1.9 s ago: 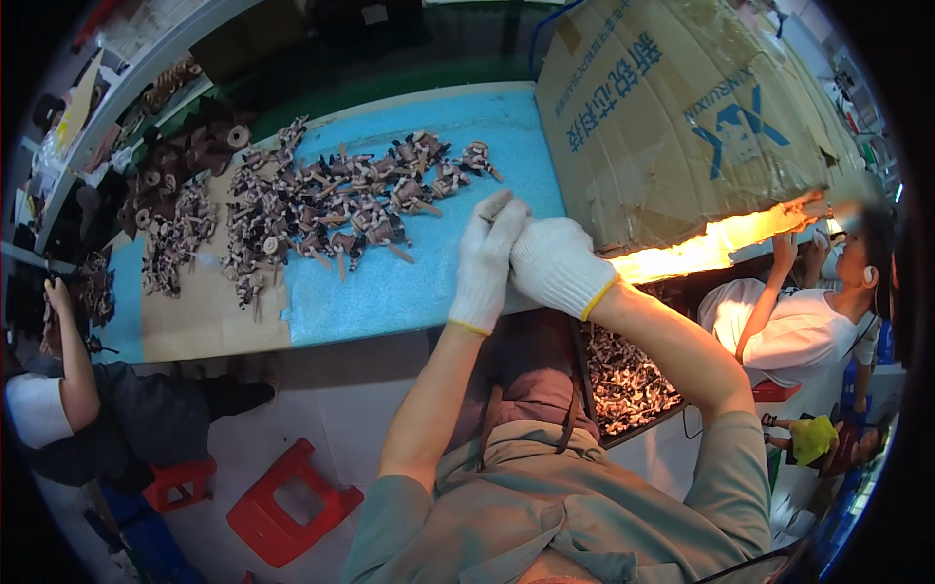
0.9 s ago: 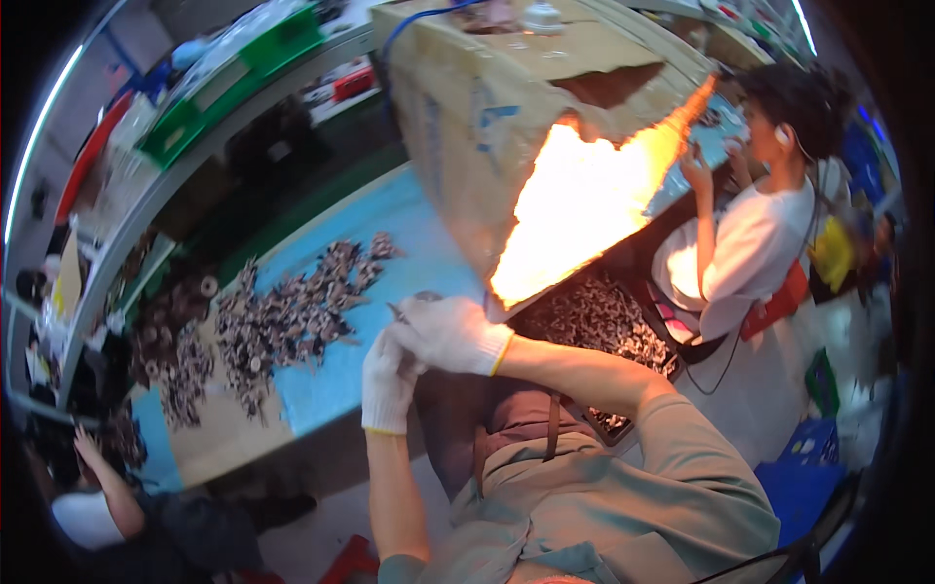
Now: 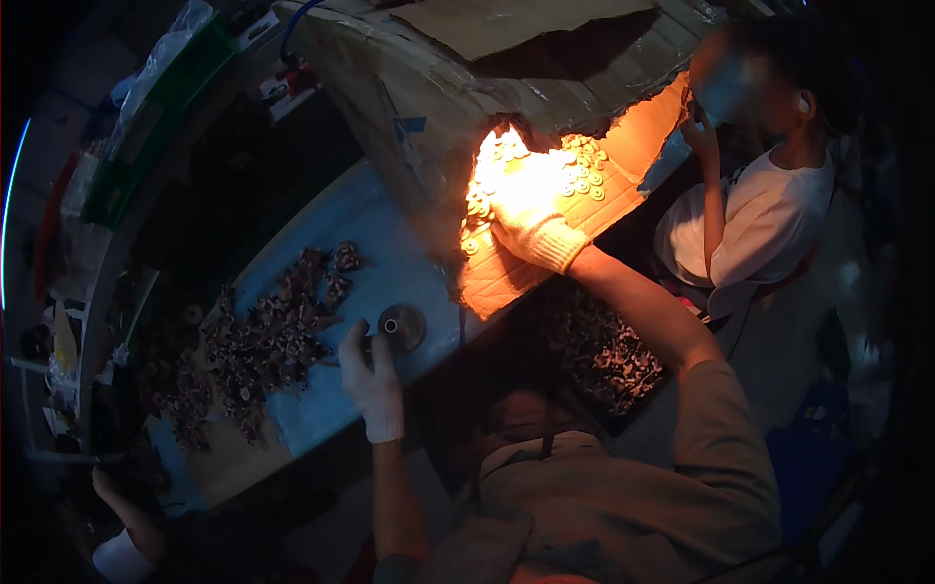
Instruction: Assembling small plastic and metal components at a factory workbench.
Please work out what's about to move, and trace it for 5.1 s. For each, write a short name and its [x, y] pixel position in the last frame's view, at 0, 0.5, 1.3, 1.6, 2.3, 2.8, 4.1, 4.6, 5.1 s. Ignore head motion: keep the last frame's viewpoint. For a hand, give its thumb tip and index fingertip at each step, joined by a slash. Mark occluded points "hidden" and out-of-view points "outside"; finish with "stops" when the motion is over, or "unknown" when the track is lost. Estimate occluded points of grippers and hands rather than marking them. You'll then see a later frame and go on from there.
brown plastic figurine with sword: hidden hidden hidden hidden hidden [502, 344] [397, 301] [386, 320] [383, 298]
left hand: [378, 339]/[362, 325] [425, 349]/[434, 333] [371, 328]/[376, 314] [374, 315]/[378, 310] [377, 316]/[390, 313] [458, 368]/[446, 339] [410, 324]/[402, 310] [401, 329]/[390, 312] [368, 302]/[376, 287]
right hand: [495, 222]/[501, 214] [450, 358]/[443, 341] [388, 325]/[382, 311] [460, 372]/[454, 353] [640, 357]/[655, 357] [526, 332]/[501, 332] [391, 315]/[412, 294] [389, 328]/[399, 310] [419, 321]/[414, 307]

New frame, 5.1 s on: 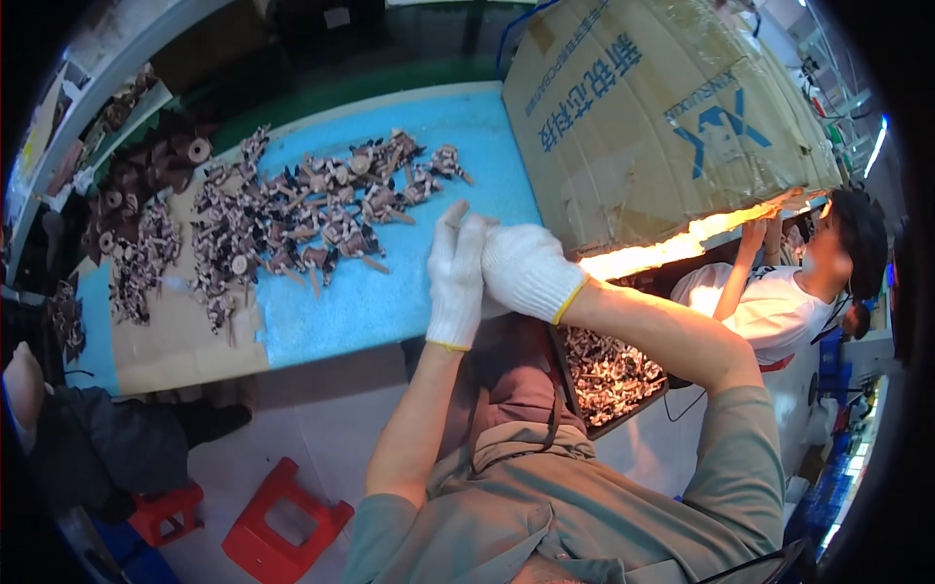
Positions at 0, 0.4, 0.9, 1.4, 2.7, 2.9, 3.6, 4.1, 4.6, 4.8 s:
brown plastic figurine with sword: [480, 220] [487, 201] [498, 251] [531, 332] [501, 344] [507, 325] [518, 374] [503, 357] [490, 378] [480, 363]
left hand: [470, 216]/[465, 205] [435, 225]/[437, 209] [486, 287]/[487, 270] [517, 366]/[510, 381] [479, 395]/[473, 382] [495, 366]/[479, 350] [501, 363]/[512, 376] [486, 368]/[488, 347] [476, 377]/[474, 343] [451, 353]/[444, 328]
right hand: [496, 260]/[496, 244] [476, 224]/[498, 223] [489, 271]/[494, 250] [514, 354]/[520, 314] [493, 349]/[502, 356] [500, 326]/[507, 332] [525, 374]/[518, 346] [506, 372]/[513, 351] [484, 356]/[488, 384] [466, 335]/[474, 366]

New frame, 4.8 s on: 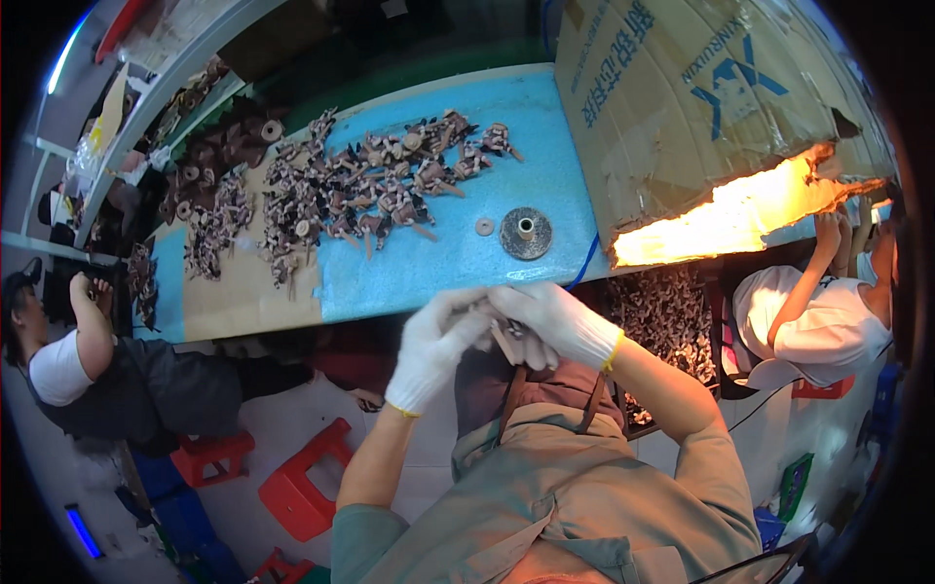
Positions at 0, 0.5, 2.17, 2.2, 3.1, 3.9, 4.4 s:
brown plastic figurine with sword: [510, 330] [570, 358] [543, 301] [537, 298] [525, 229] hidden hidden
small tan plastic disc: [485, 226] [482, 227] [527, 225] [527, 225] hidden hidden hidden
left hand: [482, 316]/[483, 295] [472, 227]/[465, 210] [536, 291]/[530, 267] [546, 305]/[540, 278] [540, 240]/[530, 218] [509, 194]/[532, 188] [508, 202]/[529, 198]
right hand: [495, 298]/[505, 333] [574, 337]/[561, 341] [553, 330]/[560, 299] [545, 329]/[556, 299] [528, 221]/[553, 209] [542, 236]/[543, 225] [533, 237]/[536, 225]

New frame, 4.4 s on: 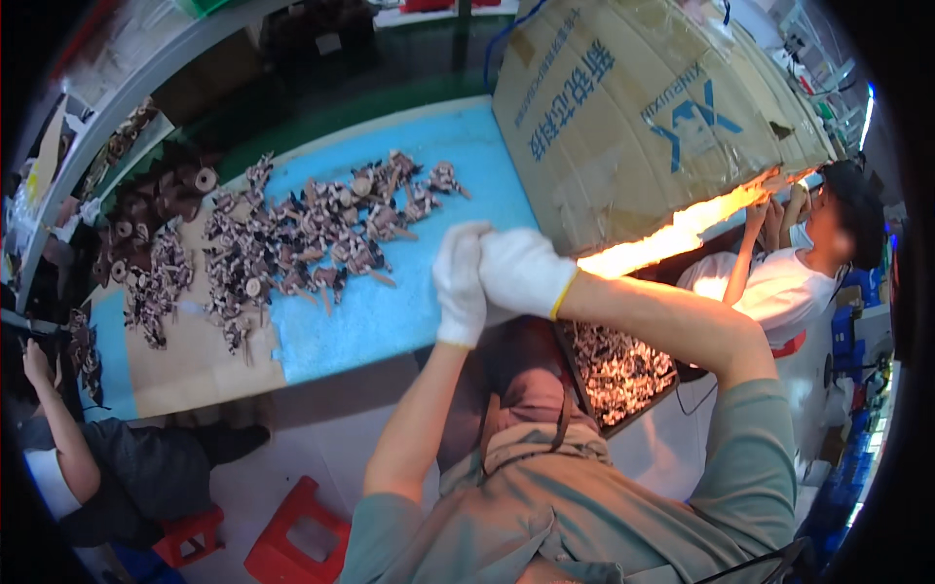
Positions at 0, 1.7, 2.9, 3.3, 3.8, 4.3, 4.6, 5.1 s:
left hand: [469, 231]/[486, 223] [531, 319]/[522, 289] [459, 284]/[458, 259] [422, 274]/[411, 255] [431, 271]/[421, 255] [431, 272]/[425, 257] stops
right hand: [490, 260]/[491, 248] [543, 284]/[531, 278] [559, 164]/[545, 166] [576, 168]/[566, 168] [560, 191]/[560, 164] [555, 169]/[551, 154] [603, 223]/[630, 196] [602, 181]/[629, 171]

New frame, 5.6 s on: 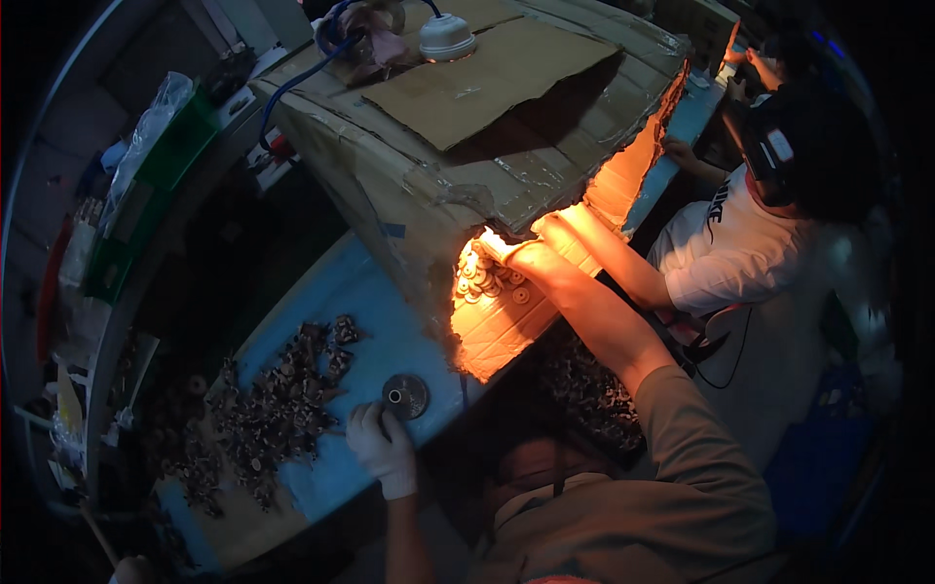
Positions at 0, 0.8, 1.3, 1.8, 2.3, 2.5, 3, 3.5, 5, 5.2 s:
brown plastic figurine: hidden hidden hidden hidden hidden [632, 403] [519, 449] [443, 441] hidden [397, 432]
left hand: [385, 412]/[379, 405] [422, 422]/[423, 409] [392, 406]/[395, 395] [388, 381]/[395, 372] [388, 382]/[387, 371] [379, 387]/[381, 374] [505, 439]/[502, 423] [428, 425]/[446, 431] [373, 429]/[394, 425] [384, 436]/[380, 420]
right hand: [476, 242]/[480, 240] [511, 353]/[500, 343] [497, 428]/[482, 424] [645, 393]/[642, 385] [613, 426]/[620, 418] [635, 394]/[637, 397] [515, 426]/[517, 411] [446, 457]/[432, 423] [382, 438]/[391, 416] [404, 431]/[416, 417]

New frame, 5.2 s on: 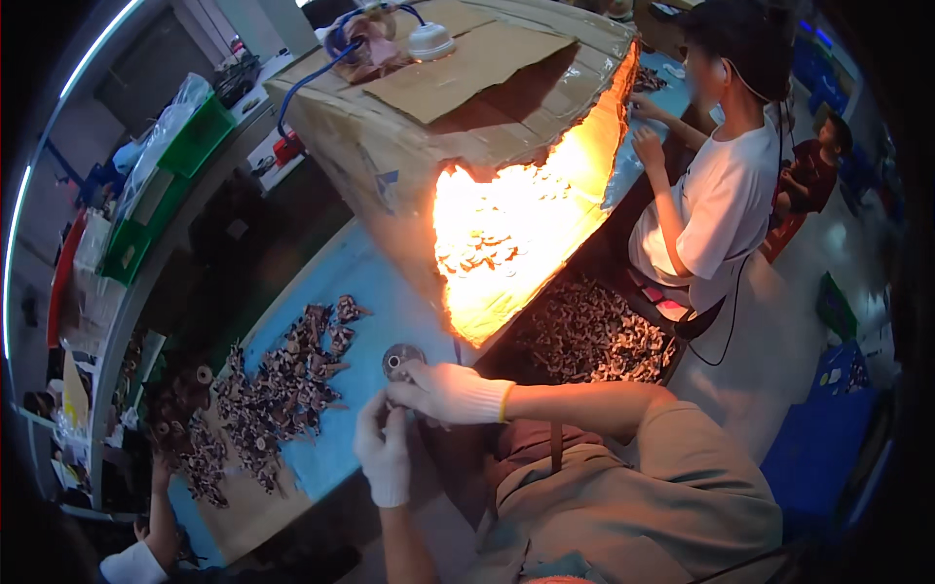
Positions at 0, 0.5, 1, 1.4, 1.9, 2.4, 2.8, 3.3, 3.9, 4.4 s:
brown plastic figurine: hidden hidden hidden hidden hidden hidden [618, 335] [501, 402] [451, 422] [403, 354]
left hand: [382, 406]/[379, 393] [347, 401]/[331, 388] [390, 375]/[386, 363] [387, 368]/[394, 355] [391, 355]/[395, 349] [390, 355]/[397, 353] [380, 358]/[385, 350] [474, 412]/[474, 392] [436, 425]/[455, 412] [417, 364]/[404, 345]
right hand: [401, 396]/[413, 387] [479, 222]/[494, 219] [481, 372]/[468, 361] [405, 368]/[393, 352] [439, 393]/[426, 369] [602, 340]/[607, 322] [622, 323]/[620, 313] [506, 390]/[493, 373] [450, 431]/[431, 409] [394, 353]/[408, 330]

